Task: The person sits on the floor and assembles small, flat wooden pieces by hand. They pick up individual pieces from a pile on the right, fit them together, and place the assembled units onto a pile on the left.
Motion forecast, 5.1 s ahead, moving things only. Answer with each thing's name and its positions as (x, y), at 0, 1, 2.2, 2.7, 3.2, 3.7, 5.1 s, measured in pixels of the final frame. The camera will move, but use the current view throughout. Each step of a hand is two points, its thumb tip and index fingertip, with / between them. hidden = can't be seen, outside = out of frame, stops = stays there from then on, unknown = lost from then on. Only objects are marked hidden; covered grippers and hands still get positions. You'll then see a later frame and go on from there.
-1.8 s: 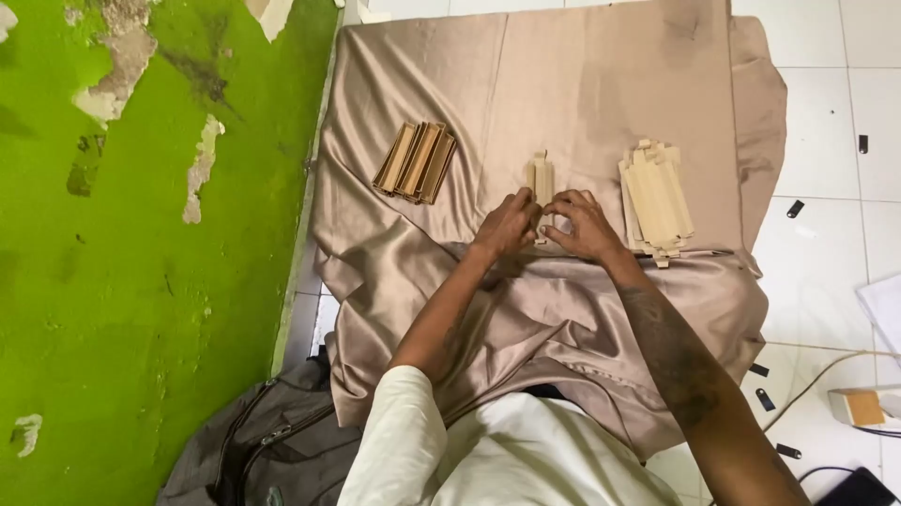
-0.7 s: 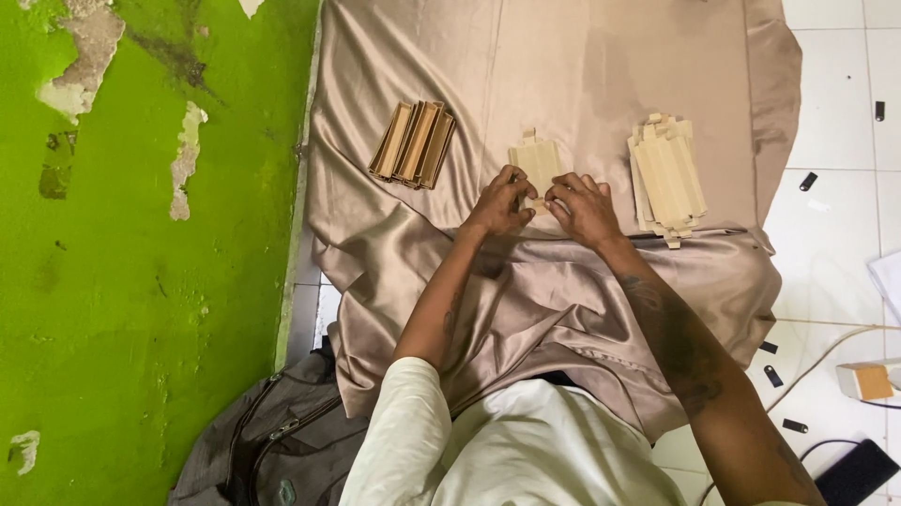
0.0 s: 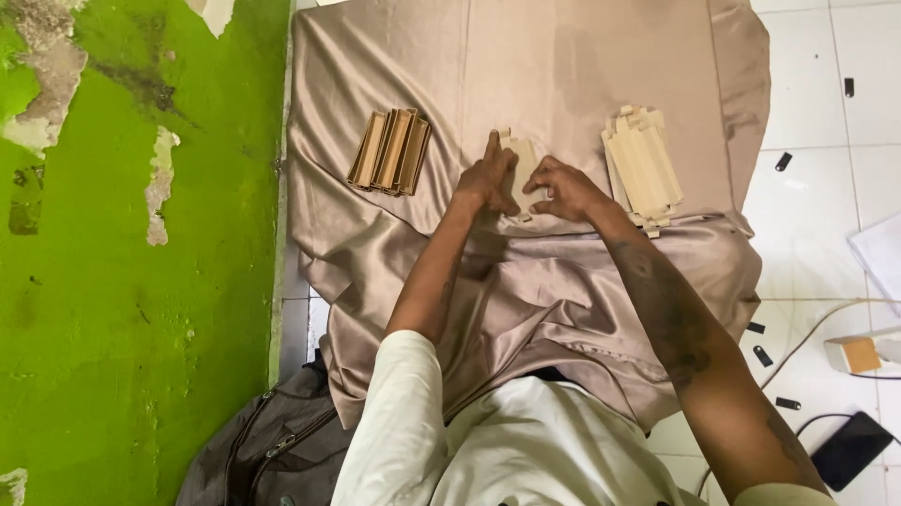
tan flat piece with folding sides and end tabs: (517, 176) (519, 176) (524, 181) (532, 183) (537, 180) (534, 181) (526, 187)
left hand: (515, 218)/(512, 170) (510, 215)/(508, 170) (483, 185)/(489, 167) (508, 203)/(504, 198) (522, 208)/(515, 198) (504, 191)/(508, 189) (512, 189)/(513, 184)
right hand: (534, 211)/(525, 194) (538, 210)/(525, 144) (555, 190)/(550, 184) (560, 203)/(556, 192) (551, 197)/(554, 192) (554, 186)/(566, 179) (545, 189)/(539, 187)

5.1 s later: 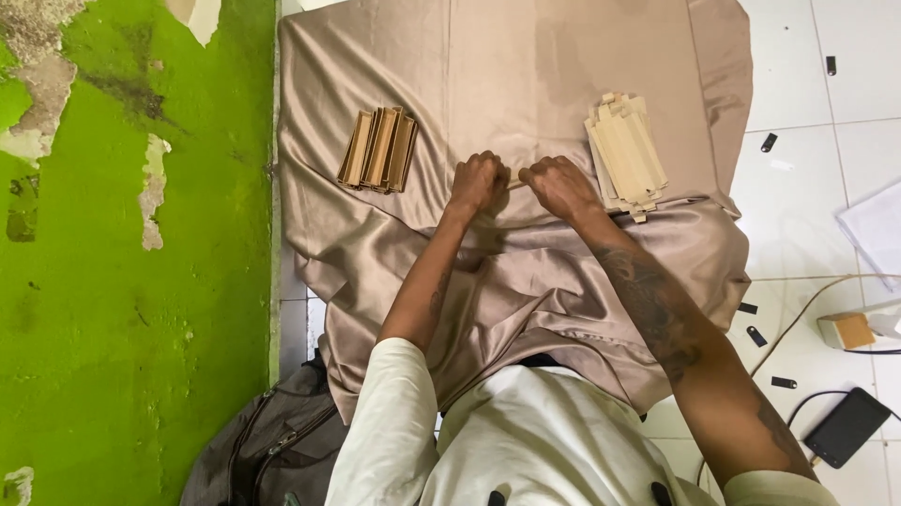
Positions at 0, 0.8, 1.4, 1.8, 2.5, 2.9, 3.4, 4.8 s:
left hand: (502, 183)/(503, 178) (509, 188)/(507, 184) (507, 182)/(501, 167) (511, 175)/(515, 163) (511, 170)/(514, 152) (509, 171)/(509, 150) (508, 172)/(507, 153) (527, 186)/(518, 170)
right hand: (534, 181)/(528, 180) (531, 183)/(535, 178) (542, 175)/(544, 163) (542, 169)/(544, 162) (541, 163)/(544, 145) (537, 160)/(537, 143) (525, 166)/(540, 149) (546, 191)/(543, 185)

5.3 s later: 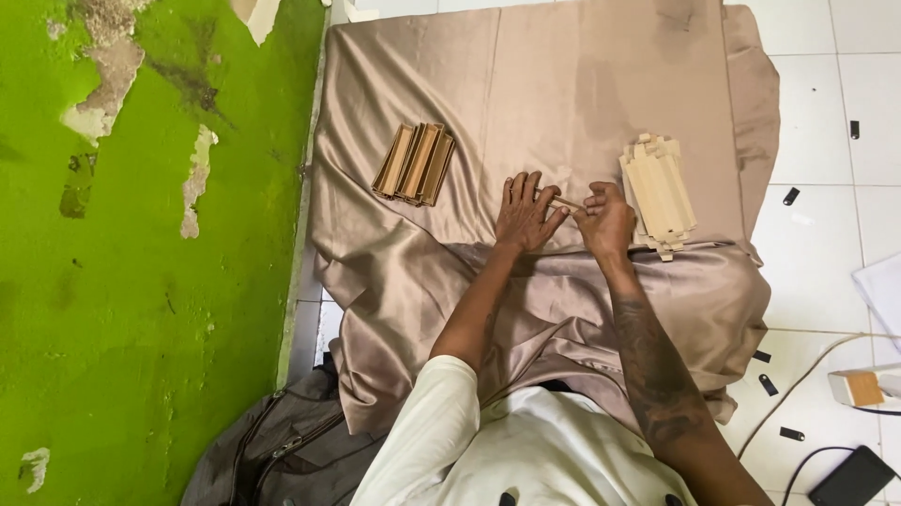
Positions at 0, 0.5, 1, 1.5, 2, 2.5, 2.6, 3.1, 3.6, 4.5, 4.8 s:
tan flat piece with folding sides and end tabs: (560, 200) (555, 197) (555, 199) (558, 201) (530, 207) (538, 212) (536, 212) (464, 161) (459, 159) (453, 174) (453, 174)
tan flat piece with folding sides and end tabs: hidden hidden hidden hidden hidden hidden hidden hidden hidden (656, 177) (675, 162)
left hand: (566, 212)/(555, 196) (563, 209)/(555, 193) (564, 210)/(554, 195) (553, 210)/(552, 192) (508, 217)/(510, 206) (508, 222)/(506, 214) (505, 222)/(496, 209) (455, 193)/(455, 180) (455, 191)/(456, 179) (521, 192)/(519, 184) (523, 194)/(520, 185)
right hand: (582, 212)/(592, 187) (564, 201)/(586, 185) (575, 212)/(577, 211) (580, 202)/(582, 194) (570, 220)/(573, 181) (566, 216)/(562, 203) (566, 213)/(562, 199) (565, 228)/(566, 206) (574, 221)/(574, 205) (649, 197)/(645, 192) (678, 177)/(676, 164)

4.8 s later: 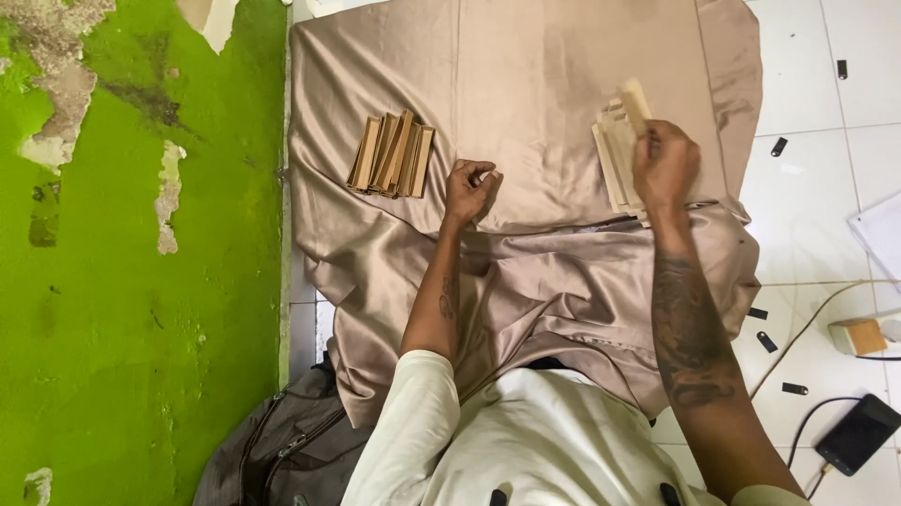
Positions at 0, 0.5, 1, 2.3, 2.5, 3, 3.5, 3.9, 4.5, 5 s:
tan flat piece with folding sides and end tabs: (641, 124) (533, 158) (527, 164) (543, 167) (541, 169) (544, 186) (529, 191) (530, 189) (534, 193) (521, 185)
left hand: (496, 173)/(493, 165) (504, 186)/(503, 175) (506, 184)/(496, 171) (547, 207)/(537, 184) (548, 206)/(535, 184) (520, 188)/(531, 174) (506, 203)/(508, 196) (508, 208)/(509, 201) (511, 210)/(513, 203) (506, 209)/(502, 199)
right hand: (645, 138)/(643, 125) (548, 185)/(537, 168) (554, 170)/(554, 166) (556, 198)/(552, 183) (558, 205)/(555, 205) (559, 208)/(555, 178) (549, 193)/(551, 194) (546, 209)/(543, 204) (544, 212)/(532, 206) (541, 211)/(540, 202)

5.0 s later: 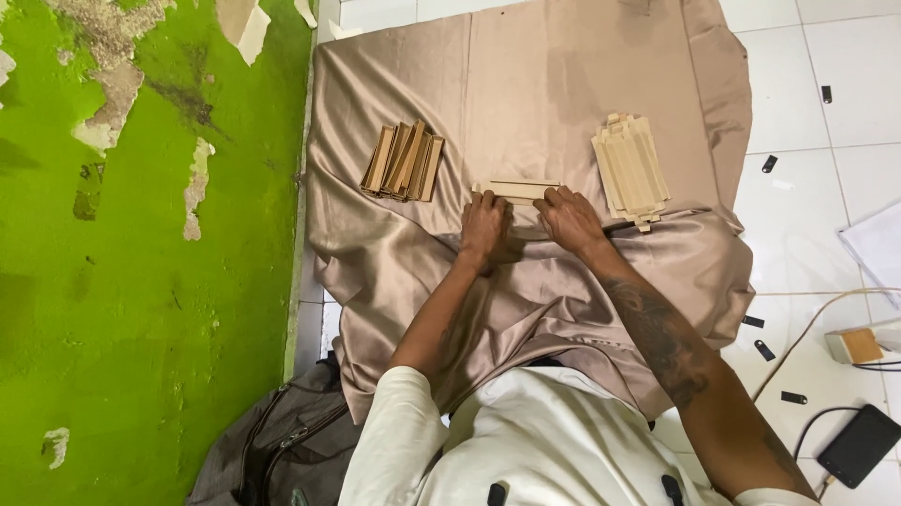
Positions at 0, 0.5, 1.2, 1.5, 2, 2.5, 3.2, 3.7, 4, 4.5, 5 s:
tan flat piece with folding sides and end tabs: (521, 193) (523, 185) (528, 200) (529, 198) (528, 197) (526, 206) (529, 216) (529, 196) (528, 199) (530, 209) (518, 205)
left hand: (506, 215)/(503, 206) (503, 199)/(503, 189) (496, 199)/(501, 199) (501, 201)/(503, 198) (502, 215)/(501, 205) (503, 204)/(500, 197) (512, 210)/(514, 201) (509, 188)/(512, 190) (509, 193)/(513, 195) (513, 208)/(507, 200) (511, 216)/(523, 196)
right hand: (539, 217)/(538, 209) (545, 200)/(545, 194) (557, 196)/(552, 201) (557, 200)/(553, 204) (551, 206)/(550, 203) (547, 199)/(546, 199) (545, 210)/(542, 205) (549, 194)/(549, 198) (543, 205)/(547, 207) (535, 225)/(533, 199) (527, 223)/(525, 210)

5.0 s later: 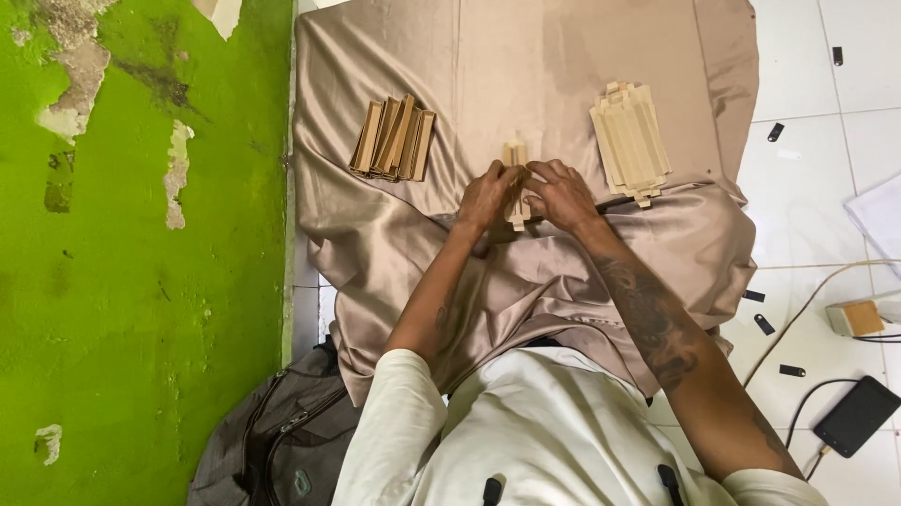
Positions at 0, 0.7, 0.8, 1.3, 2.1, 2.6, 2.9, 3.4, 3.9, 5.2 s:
tan flat piece with folding sides and end tabs: (517, 183) (518, 181) (515, 181) (518, 173) (526, 162) stops
left hand: (510, 194)/(521, 173) (516, 223)/(506, 193) (509, 221)/(500, 193) (511, 221)/(505, 187) (515, 197)/(511, 163) (515, 199)/(513, 157) (518, 200)/(514, 150) (519, 207)/(514, 154) (513, 196)/(514, 139) (516, 172)/(514, 145)
right hand: (526, 201)/(524, 187) (535, 200)/(534, 182) (536, 203)/(538, 183) (531, 215)/(527, 191) (539, 200)/(521, 147) (541, 201)/(533, 136) (542, 201)/(532, 139) (538, 209)/(527, 141) stops

